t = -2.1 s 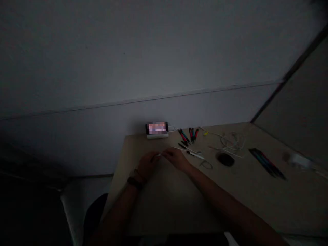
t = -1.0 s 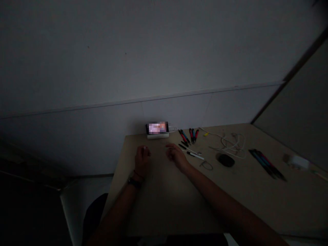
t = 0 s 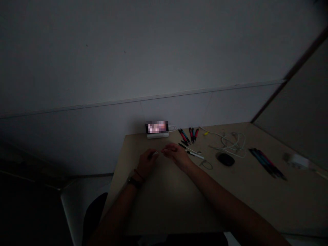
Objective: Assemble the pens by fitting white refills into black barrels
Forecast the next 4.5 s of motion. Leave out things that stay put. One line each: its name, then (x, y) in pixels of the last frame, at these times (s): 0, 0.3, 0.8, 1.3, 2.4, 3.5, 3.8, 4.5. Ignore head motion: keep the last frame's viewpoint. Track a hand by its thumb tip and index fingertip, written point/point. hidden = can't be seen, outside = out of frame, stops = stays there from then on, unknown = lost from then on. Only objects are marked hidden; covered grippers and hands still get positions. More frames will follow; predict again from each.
thin white refill: hidden (175, 147) (175, 147) (174, 151) (163, 156) (166, 150) (165, 149) (173, 143)
right hand: (164, 151)/(166, 148) (181, 137)/(181, 137) (176, 150)/(175, 148) (179, 151)/(178, 152) (167, 155)/(166, 157) (161, 151)/(162, 157) (163, 149)/(165, 158) (170, 141)/(167, 149)

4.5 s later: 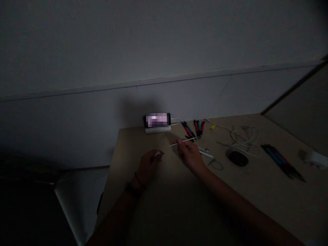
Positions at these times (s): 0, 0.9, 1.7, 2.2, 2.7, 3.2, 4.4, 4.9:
white pen barrel with black clip: (156, 154) (145, 148) (154, 155) (163, 161) (162, 160) (151, 151) (160, 154) (160, 156)
thin white refill: (182, 141) (142, 141) (158, 150) (171, 157) (171, 155) (152, 142) (166, 148) (167, 150)
small metal spring: hidden hidden hidden hidden (163, 174) hidden (175, 142) (173, 144)
left hand: (161, 154)/(163, 155) (148, 146)/(155, 147) (163, 154)/(162, 157) (170, 165)/(170, 163) (169, 163)/(170, 161) (158, 149)/(159, 154) (164, 155)/(165, 162) (166, 156)/(164, 164)
right hand: (178, 139)/(173, 147) (166, 151)/(164, 155) (178, 149)/(174, 143) (170, 148)/(162, 148) (169, 150)/(164, 149) (161, 183)/(159, 180) (175, 143)/(176, 142) (176, 144)/(176, 141)

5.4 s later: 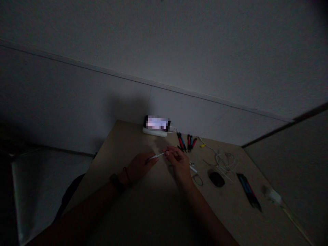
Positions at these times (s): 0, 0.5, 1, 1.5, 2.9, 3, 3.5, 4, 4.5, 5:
right hand: (166, 153)/(166, 149) (163, 154)/(164, 147) (189, 161)/(191, 162) (185, 165)/(184, 163) (169, 149)/(165, 148) (170, 148)/(167, 148) (168, 150)/(164, 151) (167, 150)/(163, 151) (167, 150)/(163, 148) (166, 151)/(163, 152)

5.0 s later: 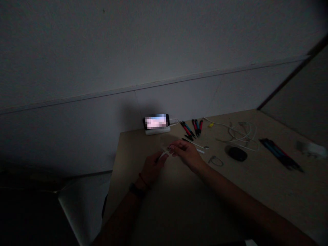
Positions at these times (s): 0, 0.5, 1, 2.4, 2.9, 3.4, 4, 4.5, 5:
thin white refill: (166, 151) (166, 151) (166, 151) (166, 151) (168, 148) (167, 149) (167, 149) (162, 150) (159, 150)
black pen grip barrel: (187, 141) (187, 141) (187, 141) (187, 141) (187, 141) (187, 141) (186, 142) (170, 155) (167, 150)
right hand: (169, 147)/(168, 148) (171, 146)/(167, 146) (170, 147)/(168, 147) (169, 147)/(167, 147) (179, 138)/(180, 138) (195, 135)/(194, 132) (187, 142)/(187, 143) (167, 157)/(166, 156) (169, 152)/(169, 149)

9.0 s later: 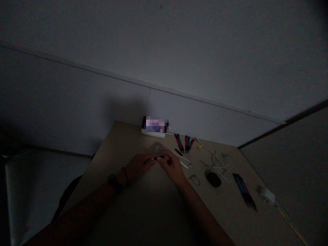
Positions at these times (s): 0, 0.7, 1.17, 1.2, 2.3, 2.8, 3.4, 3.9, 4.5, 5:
right hand: (158, 158)/(158, 156) (160, 155)/(161, 161) (160, 156)/(159, 156) (161, 156)/(158, 156) (159, 158)/(157, 157) (159, 157)/(158, 160) (158, 158)/(158, 159) (159, 157)/(162, 163) (161, 157)/(160, 158) (159, 158)/(158, 157)

